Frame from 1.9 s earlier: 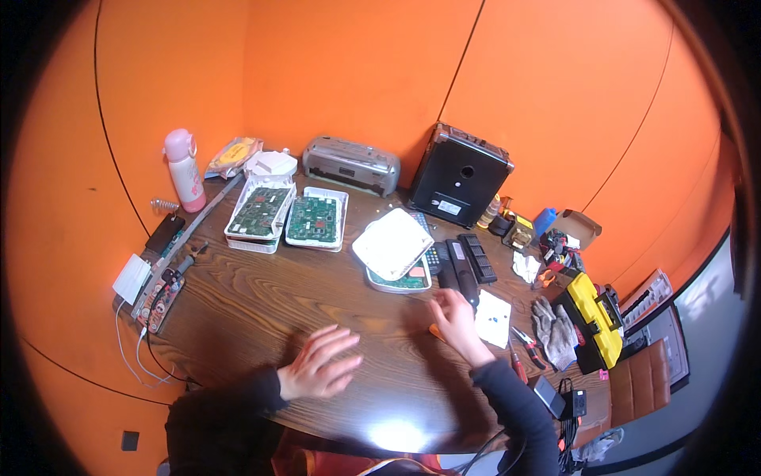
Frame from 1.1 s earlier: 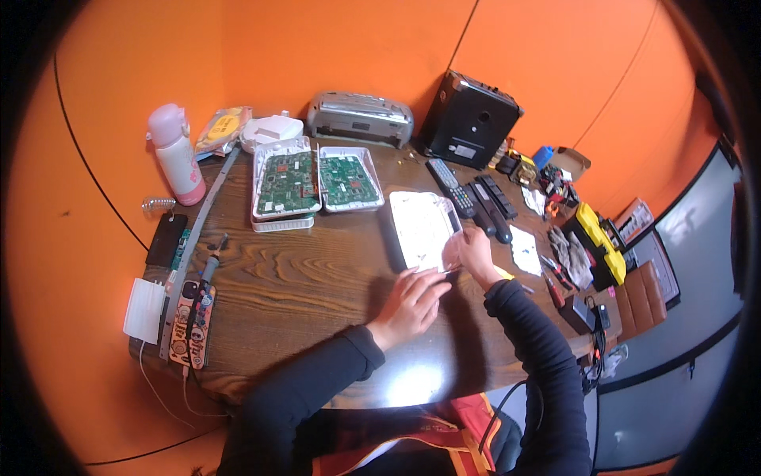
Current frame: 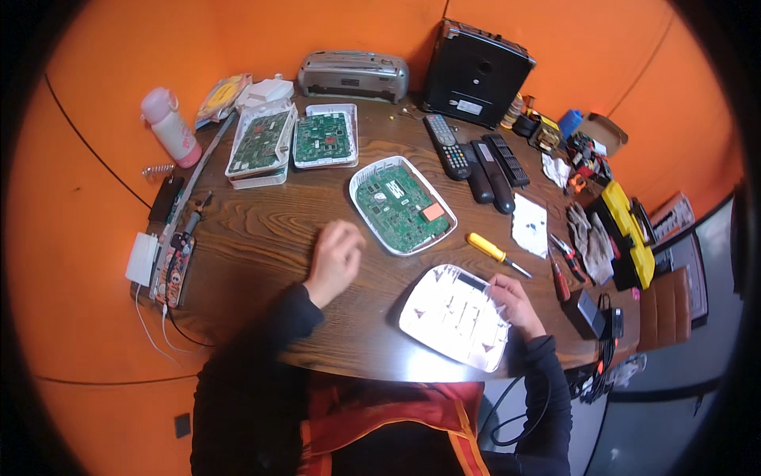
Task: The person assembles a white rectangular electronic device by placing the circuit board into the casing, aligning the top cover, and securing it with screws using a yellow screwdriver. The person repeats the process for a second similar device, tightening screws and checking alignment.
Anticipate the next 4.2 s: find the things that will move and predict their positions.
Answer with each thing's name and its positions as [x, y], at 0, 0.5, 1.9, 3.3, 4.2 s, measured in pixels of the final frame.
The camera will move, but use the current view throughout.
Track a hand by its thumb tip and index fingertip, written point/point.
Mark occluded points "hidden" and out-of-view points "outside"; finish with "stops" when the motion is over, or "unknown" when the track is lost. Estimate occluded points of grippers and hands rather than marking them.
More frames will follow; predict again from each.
white device top cover with red logo: [457, 317] [488, 298] [440, 329] stops
white vented device casing with green circuit board: [402, 206] [401, 215] [416, 245] stops
left hand: [354, 247]/[359, 246] [351, 199]/[353, 186] [366, 254]/[366, 220] [372, 269]/[367, 230] [364, 267]/[363, 229]
right hand: [489, 290]/[489, 296] [519, 273]/[515, 279] [471, 315]/[473, 307] [471, 205]/[472, 200] [449, 249]/[455, 222]

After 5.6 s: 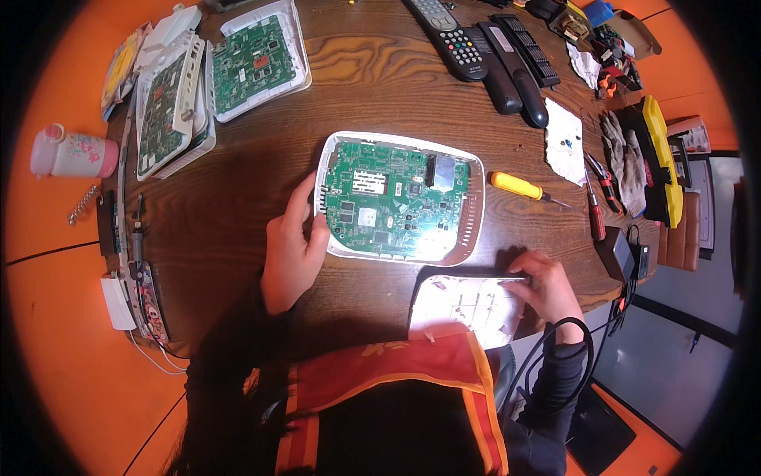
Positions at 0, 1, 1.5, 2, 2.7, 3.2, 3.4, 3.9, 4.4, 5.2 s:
white device top cover with red logo: [467, 309] [575, 156] [591, 123] [576, 123] [434, 211] [422, 216] [419, 217] [419, 213] [388, 196] [386, 194]
white vented device casing with green circuit board: [400, 199] [394, 198] [393, 200] [394, 200] [346, 188] [352, 187] [353, 186] [359, 188] [348, 214] [379, 250]
left hand: [317, 218]/[316, 176] [311, 211]/[312, 172] [310, 213]/[310, 172] [310, 213]/[310, 173] [323, 210]/[318, 172] [331, 217]/[322, 173] [333, 219]/[323, 175] [333, 215]/[324, 175] [330, 212]/[325, 171] [351, 219]/[327, 170]
right hand: [511, 289]/[515, 271] [596, 191]/[590, 190] [597, 172]/[600, 175] [597, 173]/[606, 176] [469, 264]/[483, 270] [447, 305]/[472, 209] [457, 303]/[461, 200] [463, 292]/[460, 189] [446, 271]/[428, 174] [438, 267]/[421, 181]

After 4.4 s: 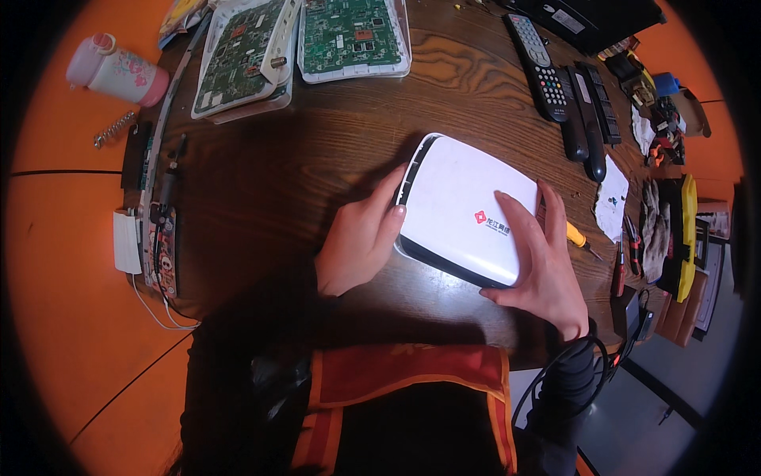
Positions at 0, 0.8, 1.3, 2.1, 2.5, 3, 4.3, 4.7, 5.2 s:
white device top cover with red logo: [470, 211] [465, 207] [462, 211] [466, 212] [470, 215] [464, 217] [488, 225] [459, 286] [425, 263]
white vented device casing with green circuit board: [414, 214] [434, 257] [436, 266] [451, 274] [452, 271] [446, 275] [502, 165] hidden hidden
left hand: [397, 207]/[401, 164] [417, 220]/[403, 164] [415, 224]/[404, 170] [413, 222]/[405, 171] [408, 216]/[402, 167] [400, 218]/[397, 168] [399, 231]/[413, 179] [423, 269]/[447, 208] [400, 198]/[414, 199]
right hand: [488, 292]/[502, 198] [480, 285]/[491, 202] [477, 293]/[486, 210] [459, 213]/[493, 148] [574, 220]/[579, 143] [532, 227]/[546, 191] [544, 283]/[585, 211] [497, 275]/[491, 216] [465, 202]/[459, 191]

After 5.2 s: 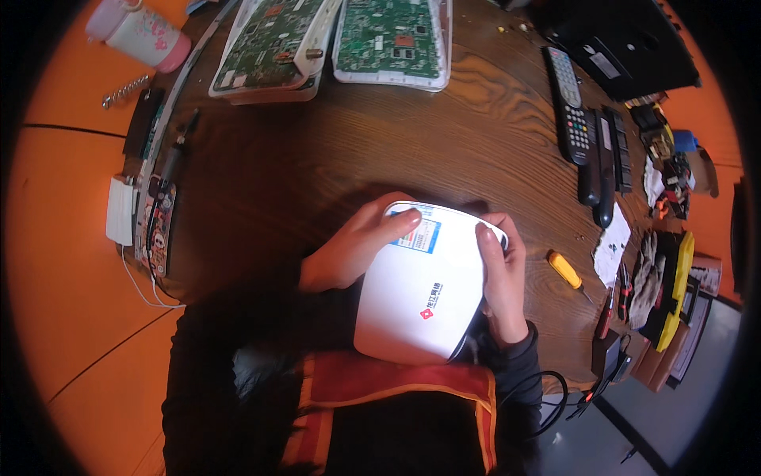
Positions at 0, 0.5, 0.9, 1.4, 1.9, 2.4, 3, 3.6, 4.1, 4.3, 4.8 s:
white device top cover with red logo: [426, 283] [424, 287] [461, 285] hidden hidden hidden hidden hidden hidden hidden hidden
yellow-handled screwdriver: [568, 275] [568, 275] [568, 275] [568, 275] [568, 275] [561, 269] [591, 246] [588, 257] [614, 301] [597, 293] [594, 276]
left hand: [413, 215]/[425, 217] [420, 223]/[428, 223] [391, 195]/[434, 198] [399, 214]/[416, 170] [411, 244]/[417, 183] [396, 266]/[426, 215] [399, 261]/[429, 221] [409, 282]/[427, 286] [420, 298]/[457, 271] unknown
right hand: [476, 230]/[470, 216] [481, 241]/[467, 225] [481, 294]/[500, 243] [461, 287]/[468, 276] [429, 307]/[438, 277] [576, 269]/[585, 256] [590, 252]/[592, 254] [583, 258]/[588, 262] [615, 283]/[630, 287] [596, 276]/[617, 284] [575, 260]/[650, 263]

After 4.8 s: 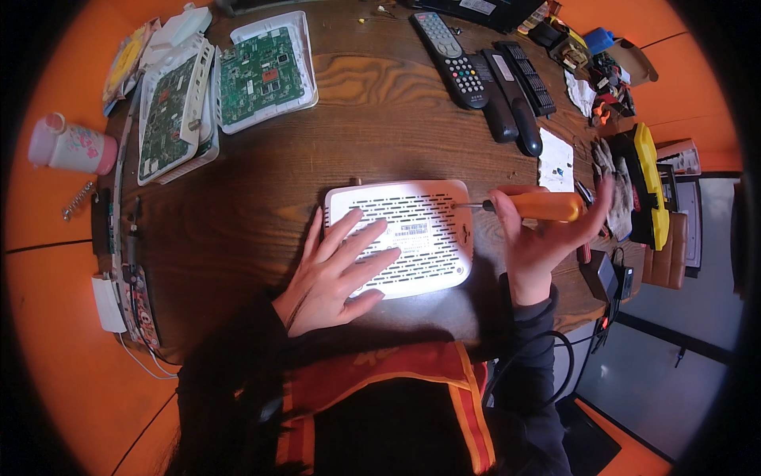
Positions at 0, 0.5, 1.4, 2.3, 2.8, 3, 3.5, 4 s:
yellow-handled screwdriver: [523, 206] [514, 195] [519, 190] [510, 188] [606, 213] [556, 185] [534, 173] [402, 271]
right hand: [495, 199]/[577, 166] [502, 200]/[552, 153] [503, 186]/[559, 148] [482, 202]/[538, 152] [583, 206]/[627, 196] [547, 194]/[559, 191] [528, 183]/[535, 188] [382, 283]/[394, 267]

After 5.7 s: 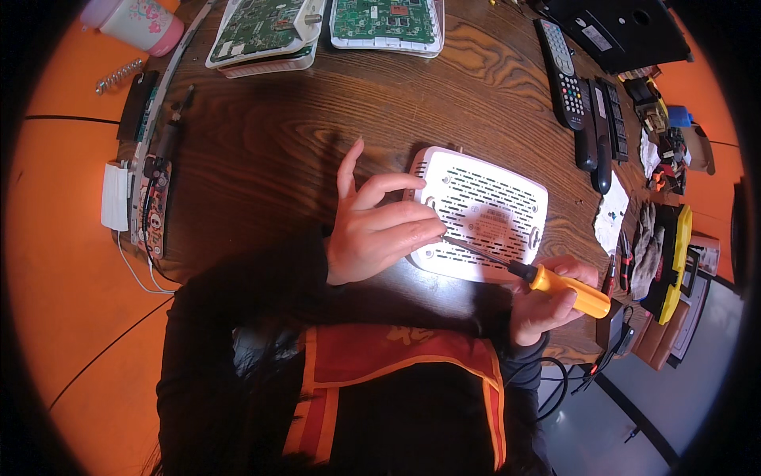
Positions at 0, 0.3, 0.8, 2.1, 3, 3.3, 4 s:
yellow-handled screwdriver: [541, 278] [532, 283] [564, 256] [534, 206] [523, 166] [515, 174] [531, 167]
left hand: [434, 237]/[434, 230] [429, 223]/[431, 216] [438, 237]/[441, 180] [443, 255]/[446, 158] [449, 256]/[450, 165] [454, 257]/[452, 161] [453, 257]/[452, 159]
right hand: [574, 294]/[563, 265] [528, 313]/[543, 277] [589, 282]/[583, 246] [515, 199]/[543, 190] [517, 168]/[602, 115] [515, 184]/[597, 122] [536, 150]/[625, 116]

